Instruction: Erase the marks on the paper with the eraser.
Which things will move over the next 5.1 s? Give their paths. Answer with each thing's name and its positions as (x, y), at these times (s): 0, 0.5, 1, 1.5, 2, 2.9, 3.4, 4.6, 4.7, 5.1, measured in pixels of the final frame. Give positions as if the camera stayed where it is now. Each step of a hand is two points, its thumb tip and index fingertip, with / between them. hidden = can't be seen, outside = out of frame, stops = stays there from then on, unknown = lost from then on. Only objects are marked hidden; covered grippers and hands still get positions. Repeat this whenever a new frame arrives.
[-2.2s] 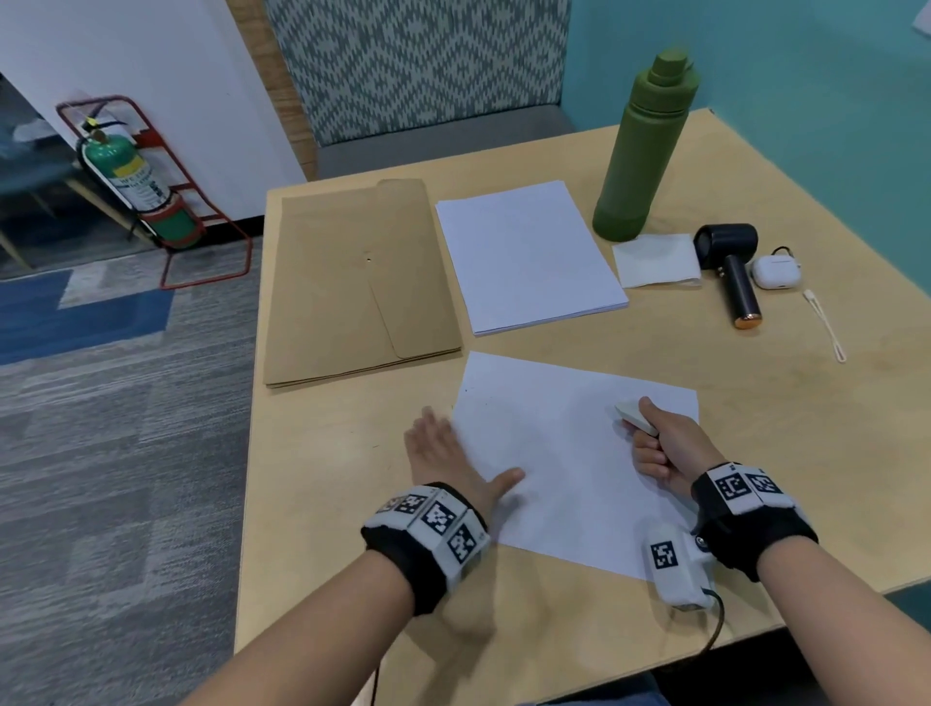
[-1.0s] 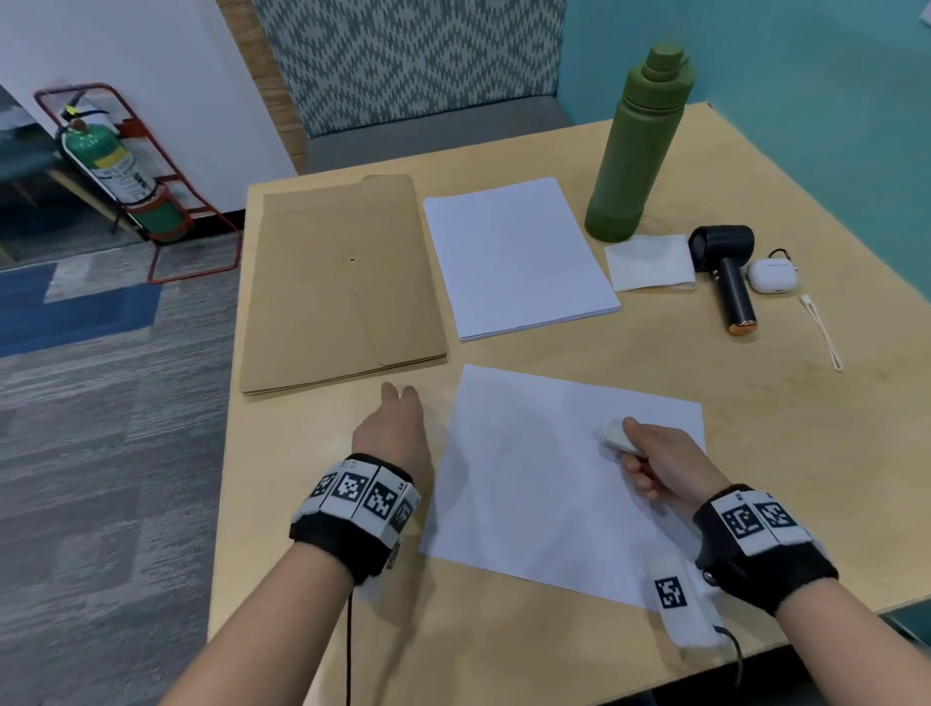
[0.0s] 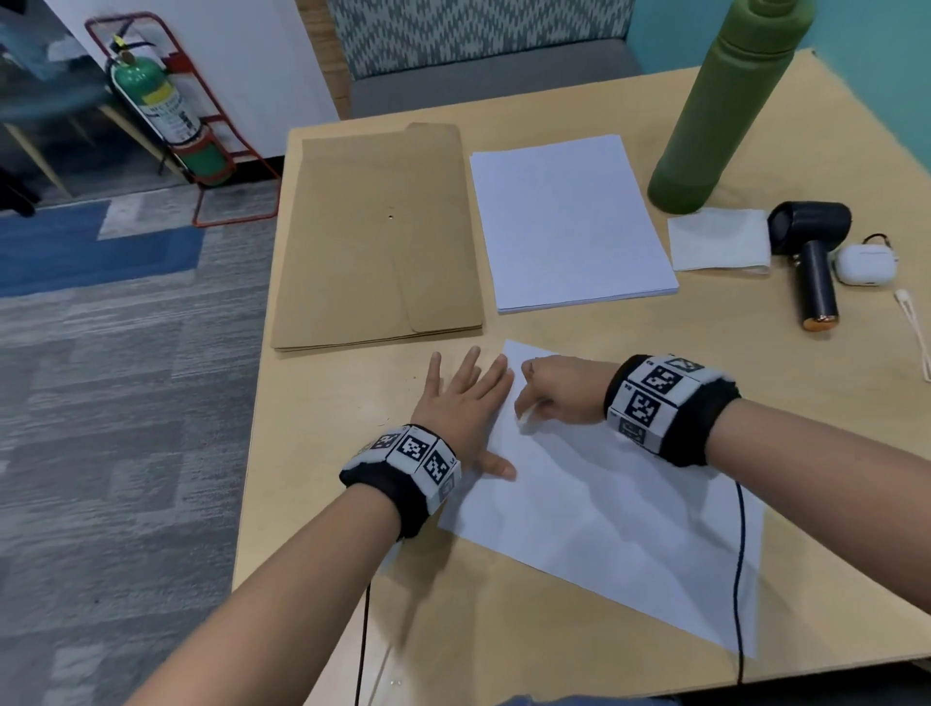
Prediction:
small white eraser: (525, 418) (538, 431) (551, 447) hidden hidden (567, 446) (556, 472) (512, 440) (527, 405) (528, 401)
left hand: (520, 473)/(511, 362) (519, 480)/(508, 362) (517, 480)/(510, 363) (515, 480)/(510, 362) (514, 481)/(509, 364) (539, 520)/(555, 398) (541, 521)/(553, 398) (481, 489)/(505, 370) stops
right hand: (522, 411)/(511, 415) (527, 407)/(518, 413) (555, 429)/(545, 442) (555, 429)/(537, 437) (555, 426)/(533, 429) (555, 446)/(559, 447) (550, 480)/(568, 500) (506, 427)/(504, 421) (519, 401)/(518, 400) (521, 395)/(520, 388)

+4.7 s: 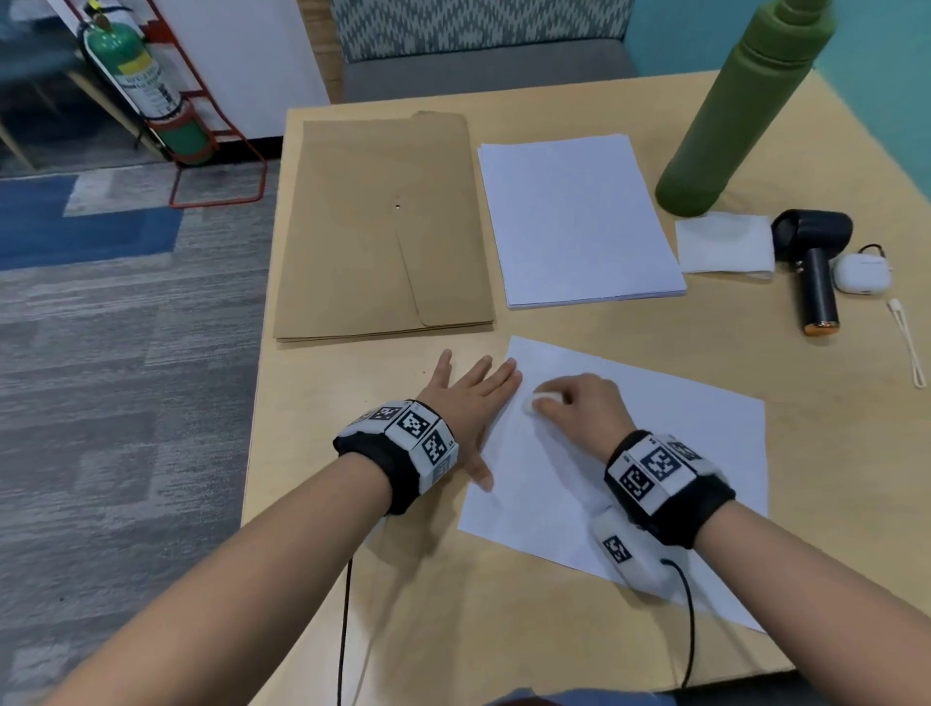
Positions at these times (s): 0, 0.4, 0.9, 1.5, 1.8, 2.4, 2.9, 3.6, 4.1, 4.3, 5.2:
single white paper sheet: (623, 473) (623, 473) (623, 473) (625, 503) (624, 501) (624, 501) (624, 501) (614, 509) (623, 519) stops
small white eraser: (540, 402) (540, 398) (528, 458) (585, 379) (554, 373) (543, 396) (540, 395) (602, 384) (536, 369) (562, 388) (571, 396)
left hand: (491, 485)/(516, 366) (490, 485)/(516, 366) (491, 487)/(516, 366) (524, 463)/(515, 374) (533, 467)/(520, 365) (533, 473)/(520, 365) (534, 472)/(518, 366) (526, 460)/(524, 375) (566, 525)/(564, 395) (566, 525)/(567, 397) (567, 523)/(533, 379)
right hand: (533, 397)/(529, 397) (534, 391)/(532, 384) (520, 453)/(516, 463) (575, 377)/(570, 373) (546, 371)/(543, 365) (535, 392)/(534, 386) (531, 398)/(530, 387) (592, 386)/(588, 386) (538, 372)/(525, 364) (566, 388)/(554, 388) (582, 386)/(571, 395)

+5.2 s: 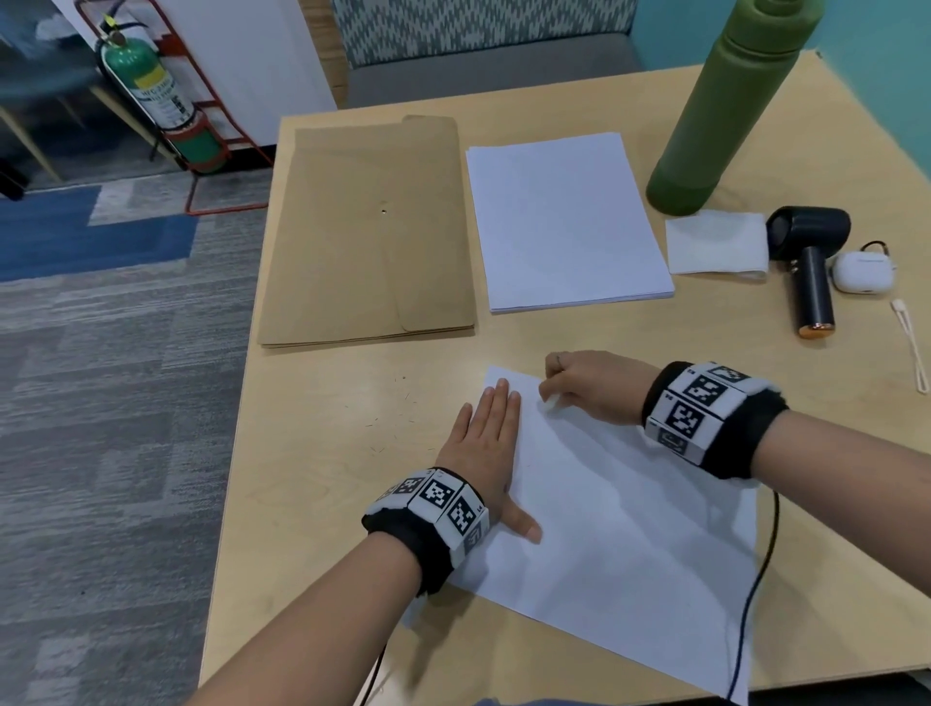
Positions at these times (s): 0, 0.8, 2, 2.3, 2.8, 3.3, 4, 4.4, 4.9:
small white eraser: (551, 402) (577, 419) (618, 416) (580, 438) (559, 460) (599, 420) (599, 415) (599, 415) (612, 417)
left hand: (543, 531)/(512, 385) (541, 538)/(515, 389) (561, 497)/(537, 382) (563, 513)/(560, 396) (560, 506)/(559, 394) (562, 509)/(559, 394) (566, 510)/(559, 394) (566, 509)/(559, 393) (556, 480)/(541, 375)
right hand: (562, 392)/(552, 401) (592, 405)/(576, 412) (608, 416)/(601, 412) (573, 442)/(566, 429) (556, 464)/(547, 459) (593, 428)/(587, 418) (598, 413)/(596, 409) (602, 411)/(599, 405) (602, 416)/(603, 412)

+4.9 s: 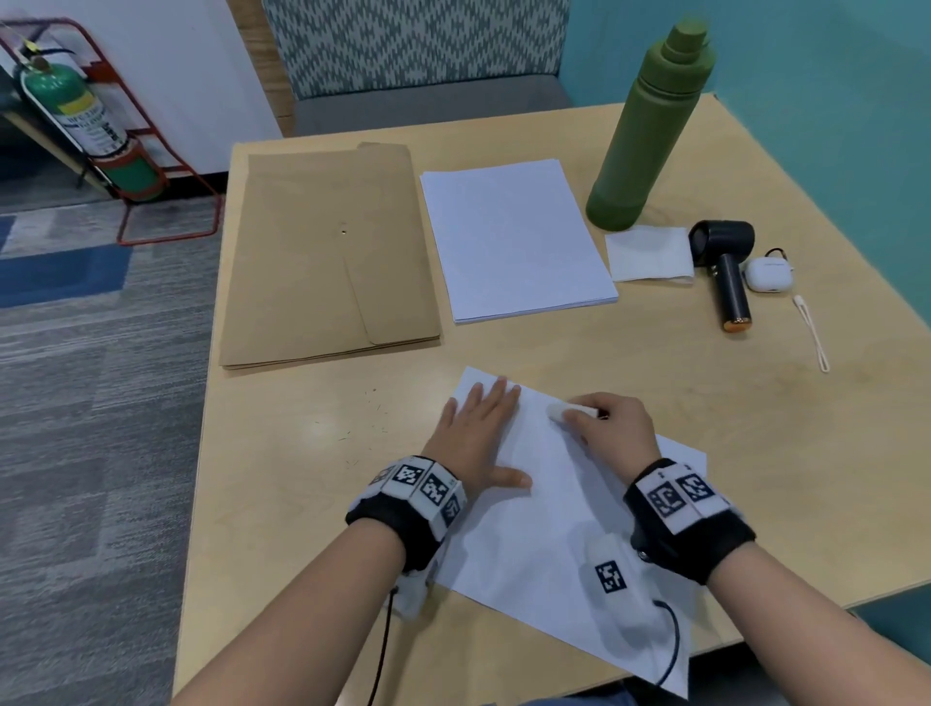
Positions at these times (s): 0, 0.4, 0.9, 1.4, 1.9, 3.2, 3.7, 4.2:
small white eraser: (575, 412) (557, 404) (511, 450) hidden hidden (610, 418) (620, 418) (624, 422)
left hand: (528, 475)/(506, 378) (506, 490)/(469, 385) (504, 495)/(466, 383) (501, 495)/(466, 381) (503, 497)/(466, 382) (559, 544)/(537, 457) (571, 534)/(546, 499) (425, 499)/(427, 479)
right hand: (566, 411)/(565, 409) (550, 408)/(541, 396) (516, 436)/(503, 445) (500, 429)/(491, 435) (499, 427)/(487, 430) (622, 412)/(602, 417) (626, 412)/(621, 425) (627, 416)/(622, 424)

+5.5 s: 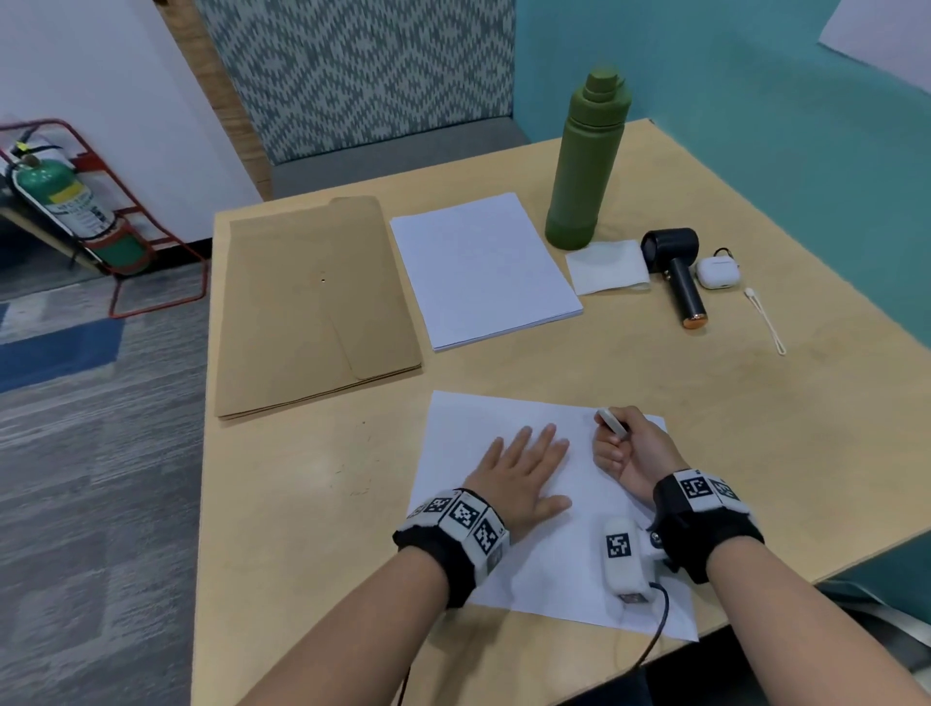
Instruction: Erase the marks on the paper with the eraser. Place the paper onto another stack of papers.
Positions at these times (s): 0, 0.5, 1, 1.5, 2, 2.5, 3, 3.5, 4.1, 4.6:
single white paper sheet: (545, 507) (545, 507) (545, 507) (567, 512) (543, 493) (522, 376) (522, 370) (451, 337) (440, 330) (361, 325)
small white eraser: (612, 422) (617, 423) (683, 410) (679, 466) (663, 446) (633, 385) (635, 389) (656, 379) (634, 382) (595, 325)
left hand: (573, 490)/(553, 437) (617, 534)/(601, 485) (433, 474)/(398, 430) (467, 505)/(404, 457) (422, 457)/(413, 449) (372, 412)/(378, 401) (412, 436)/(422, 424) (353, 388)/(359, 378) (348, 393)/(355, 386) (292, 393)/(294, 385)
right hand: (607, 416)/(603, 425) (610, 417)/(610, 426) (684, 400)/(673, 406) (669, 447)/(663, 462) (652, 434)/(652, 448) (626, 387)/(626, 377) (626, 397)/(623, 386) (652, 395)/(643, 375) (602, 384)/(595, 387) (600, 330)/(578, 322)

